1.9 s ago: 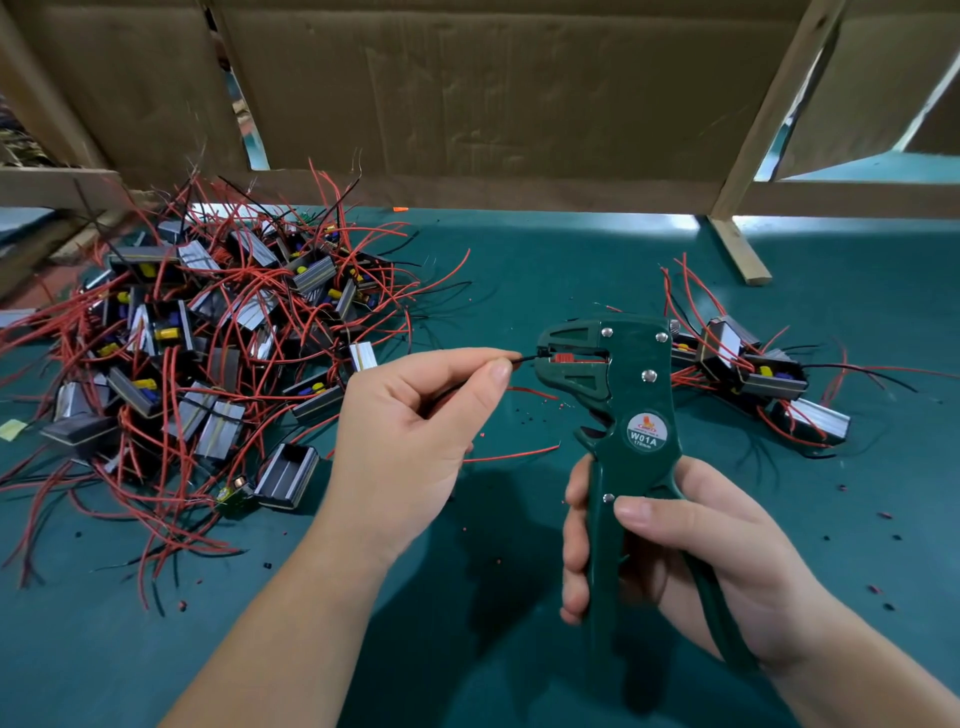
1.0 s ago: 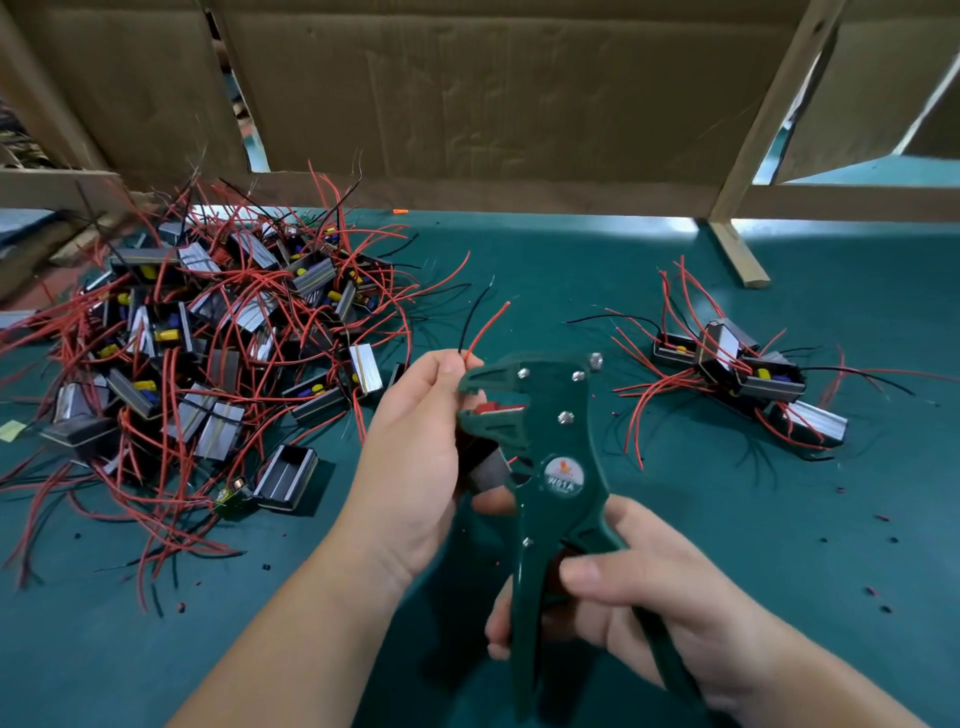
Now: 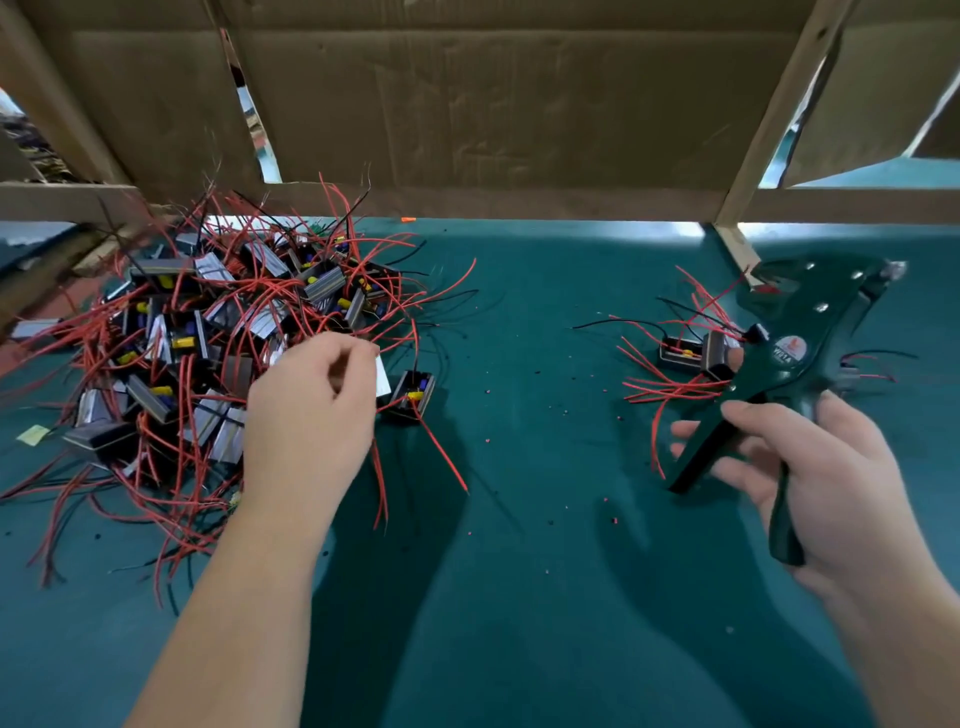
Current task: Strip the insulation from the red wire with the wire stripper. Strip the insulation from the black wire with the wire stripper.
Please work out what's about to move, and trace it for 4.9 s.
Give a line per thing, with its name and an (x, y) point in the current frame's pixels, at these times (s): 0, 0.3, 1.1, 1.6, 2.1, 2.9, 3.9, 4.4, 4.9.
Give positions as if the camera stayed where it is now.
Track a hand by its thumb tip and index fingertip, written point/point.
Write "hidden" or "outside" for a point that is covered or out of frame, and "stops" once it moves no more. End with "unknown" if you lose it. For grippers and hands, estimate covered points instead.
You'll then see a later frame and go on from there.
green wire stripper: (780, 360) (759, 368) (657, 408) (723, 379) (673, 394) (620, 433) (623, 449) (626, 444) (648, 413)
small module with red and black wires: (720, 354) (708, 360) (740, 425) stops
small module with red and black wires: (411, 396) (412, 398) (513, 426) (473, 397) (601, 424) (555, 491) (467, 440) (483, 447) (468, 477)
left hand: (360, 338)/(384, 355) (405, 409)/(433, 365) (484, 351)/(521, 380) (417, 335)/(452, 339) (589, 488)/(620, 483) (493, 368)/(502, 361) (507, 369)/(517, 373) (499, 353)/(525, 338) (492, 366)/(516, 332)
right hand: (718, 410)/(732, 391) (709, 420)/(703, 390) (675, 494)/(573, 435) (725, 444)/(618, 373) (696, 435)/(572, 397) (642, 526)/(524, 457) (608, 529)/(550, 500) (592, 498)/(563, 508) (641, 441)/(573, 443)

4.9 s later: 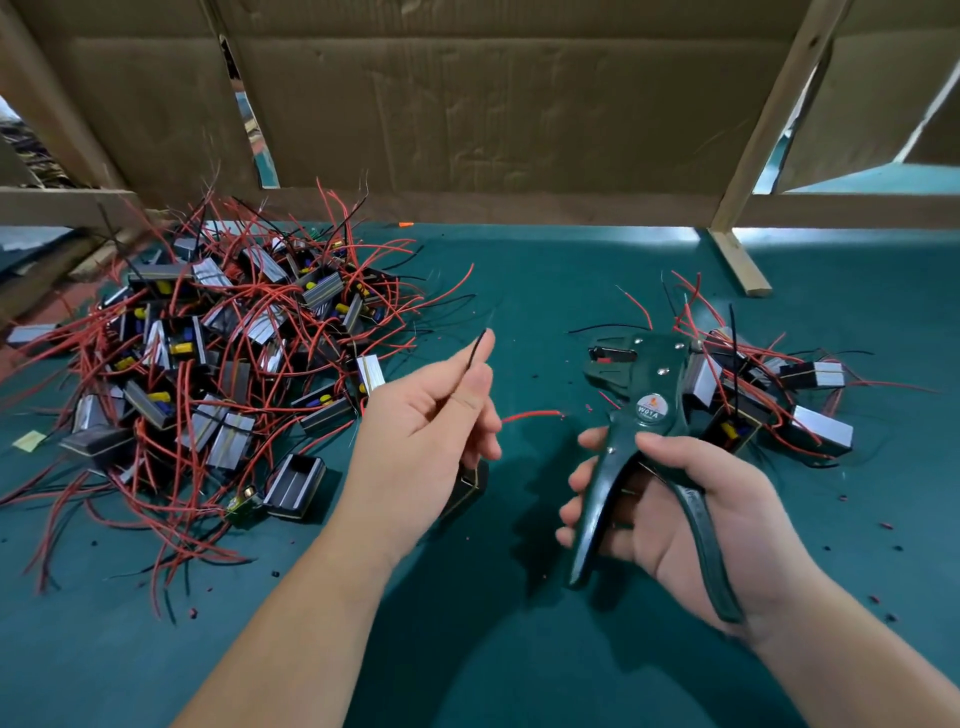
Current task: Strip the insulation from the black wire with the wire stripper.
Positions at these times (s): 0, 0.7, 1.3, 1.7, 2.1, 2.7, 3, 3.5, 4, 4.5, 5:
green wire stripper: (643, 417) (616, 447) (615, 449) (629, 439) (671, 407) (586, 460) (788, 358) (761, 363) (670, 396) (655, 406) (634, 420)
small module with red and black wires: (465, 483) (453, 432) (454, 432) (452, 448) (449, 469) (519, 465) (708, 351) (700, 348) (701, 357) stops
small module with red and black wires: (370, 374) (370, 374) (370, 374) (370, 374) (370, 374) (370, 374) (370, 374) (371, 389) (528, 434) (550, 487) (492, 477)
left hand: (489, 371)/(513, 338) (501, 381)/(511, 380) (501, 382)/(514, 385) (457, 391)/(463, 361) (447, 403)/(431, 363) (372, 349)/(407, 348) (268, 326)/(249, 306) (397, 394)/(348, 356) (515, 451)/(549, 406) (533, 415)/(530, 403) (508, 390)/(521, 387)
right hand: (636, 446)/(570, 448) (610, 508)/(548, 506) (603, 507)/(552, 510) (591, 465)/(582, 510) (629, 428)/(612, 427) (596, 567)/(501, 495) (741, 397)/(697, 344) (711, 419)/(686, 366) (697, 466)/(578, 412) (683, 464)/(555, 425) (646, 499)/(537, 431)

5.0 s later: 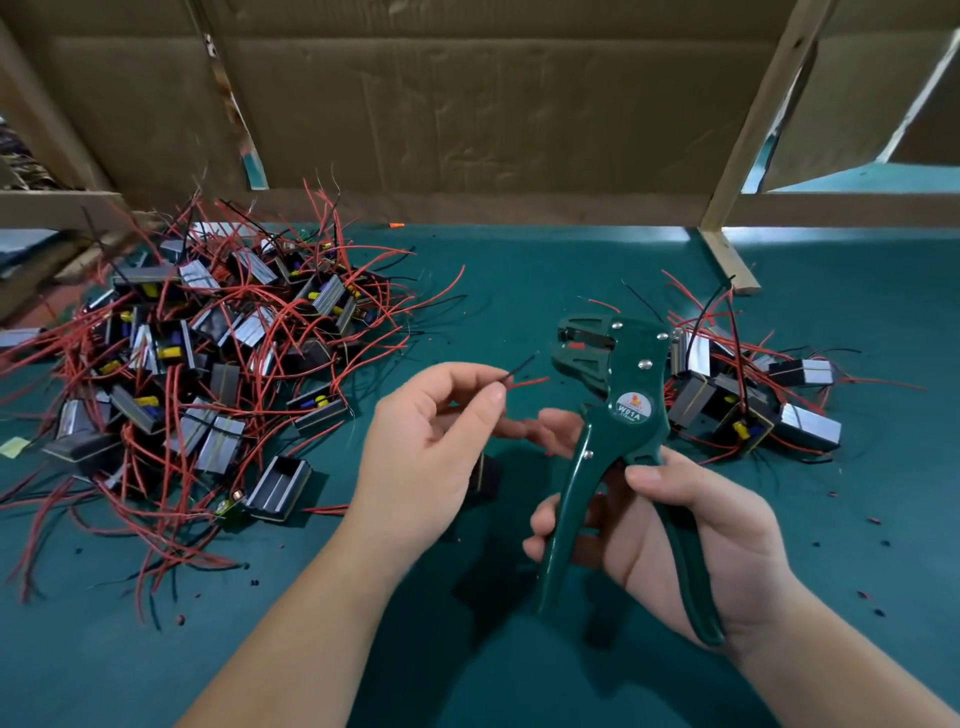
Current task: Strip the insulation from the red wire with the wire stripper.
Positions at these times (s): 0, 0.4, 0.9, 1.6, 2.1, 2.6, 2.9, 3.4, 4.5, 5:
green wire stripper: (622, 419) (593, 438) (600, 433) (606, 427) (590, 439) (594, 456) (595, 453) (598, 456) (594, 451) (598, 461)
small module with red and black wires: (482, 477) (474, 467) (473, 462) (447, 469) (430, 463) (432, 458) (429, 457) (428, 461) (432, 464) (437, 455)
left hand: (498, 390)/(511, 387) (493, 381)/(513, 370) (499, 385)/(502, 398) (418, 351)/(438, 390) (481, 368)/(495, 384) (493, 373)/(496, 394) (491, 374)/(493, 398) (493, 374)/(494, 396) (465, 387)/(453, 433) (498, 376)/(496, 407)
right hand: (634, 497)/(527, 430) (606, 501)/(505, 459) (620, 487)/(513, 453) (620, 485)/(523, 442) (612, 489)/(503, 466) (575, 515)/(528, 508) (588, 515)/(528, 510) (581, 512)/(536, 516) (617, 506)/(528, 499) (591, 523)/(531, 515)

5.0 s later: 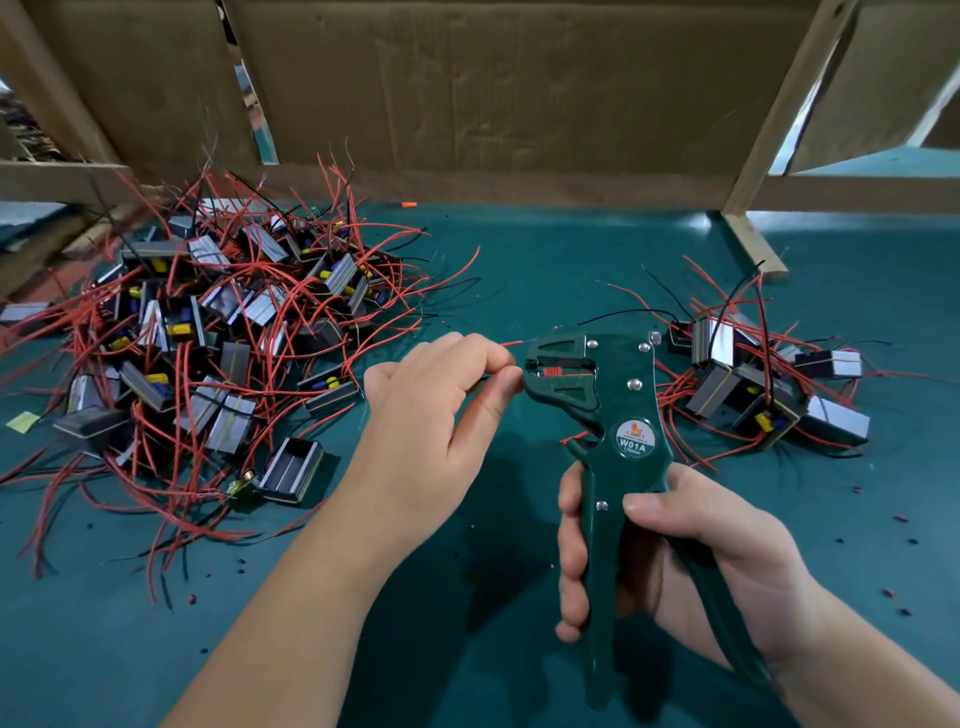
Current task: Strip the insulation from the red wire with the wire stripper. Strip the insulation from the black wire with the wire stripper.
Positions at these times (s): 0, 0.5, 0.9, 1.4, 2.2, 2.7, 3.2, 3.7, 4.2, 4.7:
green wire stripper: (624, 449) (627, 452) (654, 416) (607, 435) (732, 374) (687, 383) (680, 391) (668, 395) (650, 402) (628, 443)
small module with red and black wires: (454, 438) (454, 438) (470, 428) (512, 416) (672, 385) (684, 389) stops
small module with red and black wires: (330, 395) (330, 395) (330, 395) (330, 395) (344, 391) (352, 390) (513, 420) (495, 427) (462, 402) (499, 414)
left hand: (517, 359)/(516, 390) (509, 360)/(510, 385) (479, 422)/(511, 377) (538, 432)/(497, 396) (421, 419)/(409, 372) (418, 383)/(446, 353) (462, 424)/(503, 340) (529, 446)/(509, 412) (475, 327)/(427, 333) (488, 380)/(485, 344)
right hand: (617, 512)/(550, 503) (615, 513)/(555, 513) (638, 418)/(596, 461) (633, 498)/(521, 456) (686, 398)/(682, 387) (691, 426)/(617, 402) (670, 444)/(629, 413) (687, 456)/(597, 408) (685, 466)/(565, 403) (642, 454)/(528, 446)

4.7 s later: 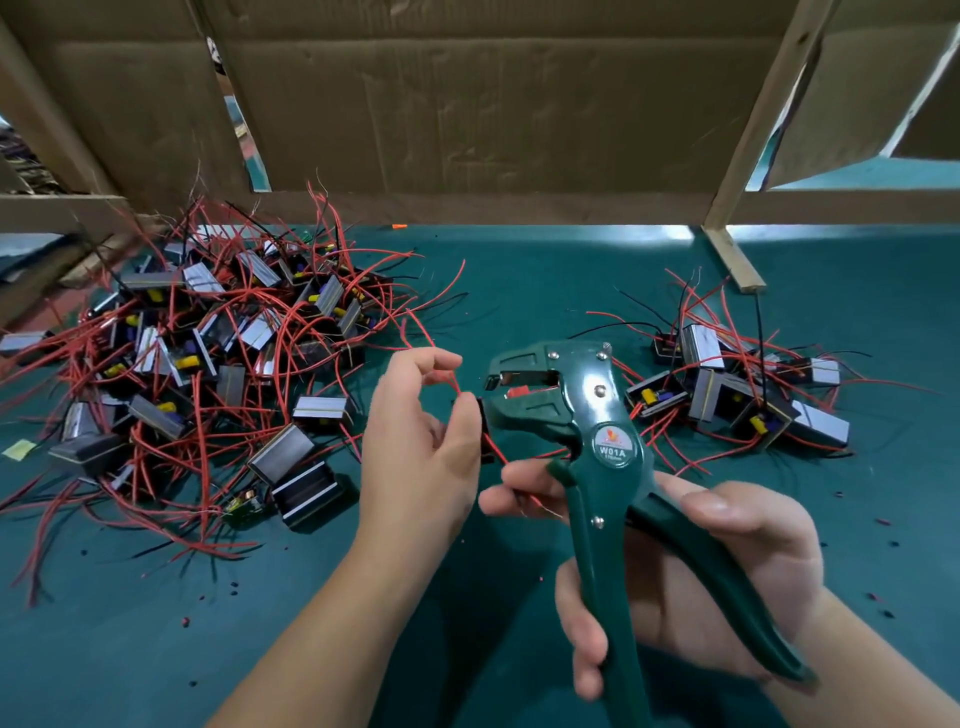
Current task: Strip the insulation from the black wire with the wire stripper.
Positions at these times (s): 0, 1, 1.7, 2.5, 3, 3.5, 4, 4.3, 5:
green wire stripper: (603, 456) (625, 416) (633, 407) (612, 435) (612, 453) (614, 453) (618, 446) (636, 424) (596, 462)
small module with red and black wires: (483, 431) (486, 478) (494, 496) (438, 450) (433, 437) (436, 436) (447, 444) (460, 444) (440, 429)
left hand: (474, 396)/(469, 362) (513, 404)/(522, 408) (537, 435)/(530, 437) (499, 385)/(512, 388) (504, 383)/(514, 383) (504, 382)/(514, 387) (500, 410)/(504, 420) (471, 385)/(481, 382) (499, 385)/(508, 391)
right hand: (617, 466)/(508, 462) (654, 476)/(544, 420) (646, 477)/(541, 412) (571, 490)/(610, 507) (599, 515)/(548, 509) (599, 507)/(548, 510) (606, 477)/(571, 516) (656, 459)/(569, 451) (589, 538)/(528, 517)

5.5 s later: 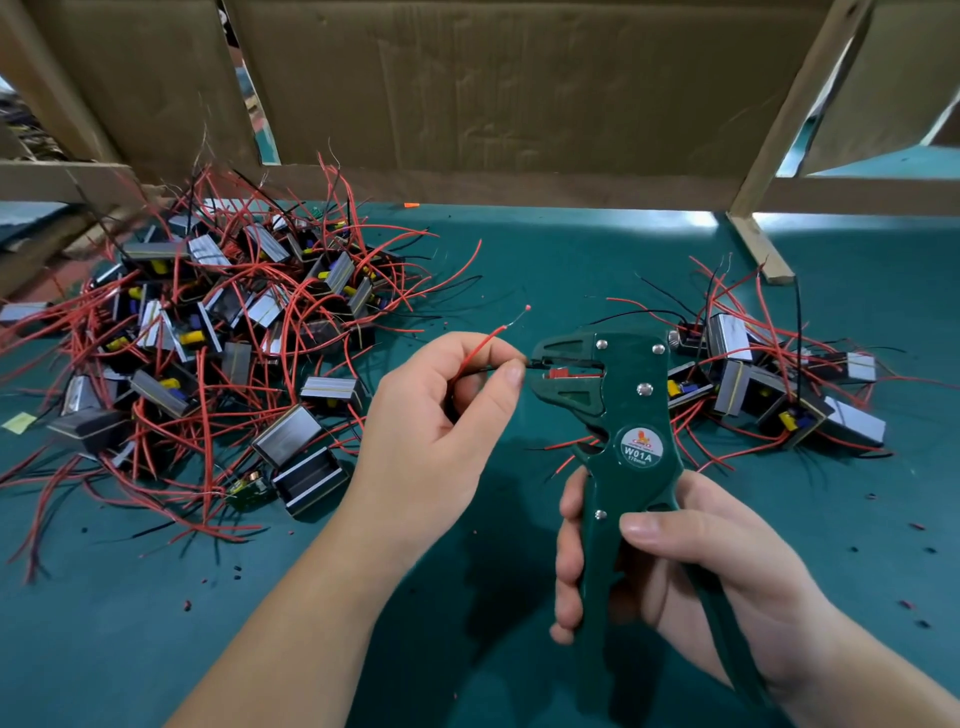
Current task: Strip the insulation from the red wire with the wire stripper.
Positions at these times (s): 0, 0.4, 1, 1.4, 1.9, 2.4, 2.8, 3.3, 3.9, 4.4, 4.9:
green wire stripper: (630, 458) (632, 457) (638, 459) (658, 428) (656, 423) (616, 458) (774, 366) (751, 382) (669, 405) (704, 398) (667, 409)
small module with red and black wires: (454, 411) (453, 413) (455, 417) (480, 444) (458, 437) (531, 409) (734, 335) (739, 337) stops
small module with red and black wires: (329, 393) (329, 393) (329, 393) (329, 393) (329, 393) (329, 393) (329, 393) (353, 391) (373, 389) (422, 337) (504, 356)
small module with red and black wires: (286, 435) (286, 435) (286, 435) (286, 435) (286, 435) (286, 435) (286, 435) hidden hidden (383, 356) (449, 365)
left hand: (514, 367)/(525, 374) (512, 370)/(526, 377) (517, 375)/(529, 368) (505, 439)/(530, 374) (498, 427)/(472, 424) (513, 356)/(518, 385) (445, 361)/(476, 344) (409, 396)/(338, 362) (352, 408)/(355, 365) (410, 332)/(373, 289) (446, 386)/(467, 314)
right hand: (614, 537)/(552, 507) (627, 533)/(556, 511) (609, 535)/(567, 516) (606, 470)/(596, 481) (631, 487)/(579, 455) (602, 545)/(524, 468) (714, 420)/(709, 397) (740, 415)/(664, 392) (693, 438)/(608, 435) (718, 425)/(630, 400) (712, 461)/(568, 412)

